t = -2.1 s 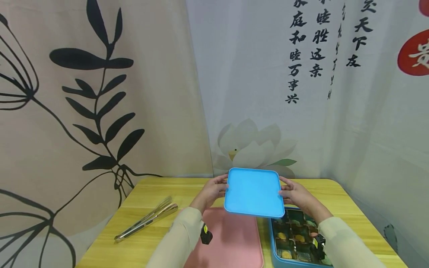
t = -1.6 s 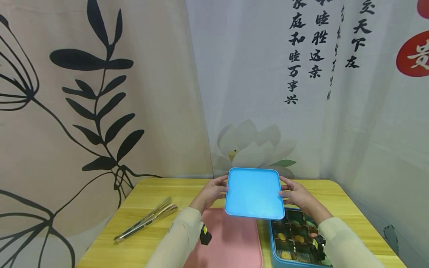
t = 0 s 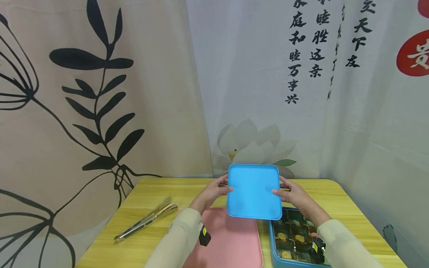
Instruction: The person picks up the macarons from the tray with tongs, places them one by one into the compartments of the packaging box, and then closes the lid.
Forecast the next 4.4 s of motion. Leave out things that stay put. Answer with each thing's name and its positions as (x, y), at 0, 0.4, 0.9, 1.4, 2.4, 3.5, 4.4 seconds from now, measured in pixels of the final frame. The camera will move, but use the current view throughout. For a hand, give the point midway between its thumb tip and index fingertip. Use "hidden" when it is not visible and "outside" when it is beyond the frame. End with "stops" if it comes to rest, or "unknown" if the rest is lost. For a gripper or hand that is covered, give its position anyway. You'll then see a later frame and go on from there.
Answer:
blue square box lid: (254, 191) (253, 187) (253, 183) (255, 181) (256, 182) (259, 185) (259, 187)

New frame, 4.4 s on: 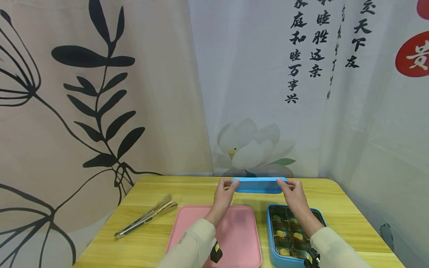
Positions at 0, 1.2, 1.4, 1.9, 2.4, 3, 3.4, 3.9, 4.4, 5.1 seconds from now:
blue square box lid: (259, 185) (257, 181) (257, 181) (257, 179) (256, 180) (260, 182) (261, 181) (267, 186) (275, 192) (286, 204)
left hand: (229, 181) (227, 179) (227, 179) (227, 178) (227, 183) (230, 185) (232, 185) (238, 191) (246, 198) (256, 209)

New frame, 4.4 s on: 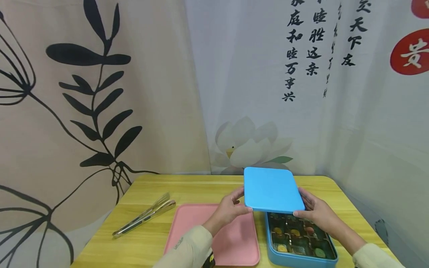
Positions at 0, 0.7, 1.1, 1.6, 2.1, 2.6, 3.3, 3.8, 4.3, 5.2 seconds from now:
blue square box lid: (272, 190) (284, 201) (290, 208) (296, 219) (300, 227) stops
left hand: (244, 196) (254, 207) (259, 214) (265, 225) (268, 234) (268, 236) (267, 233) (265, 221) (266, 219) (265, 228)
right hand: (289, 199) (303, 210) (310, 217) (317, 229) (322, 239) (322, 241) (321, 240) (320, 231) (316, 226) (317, 232)

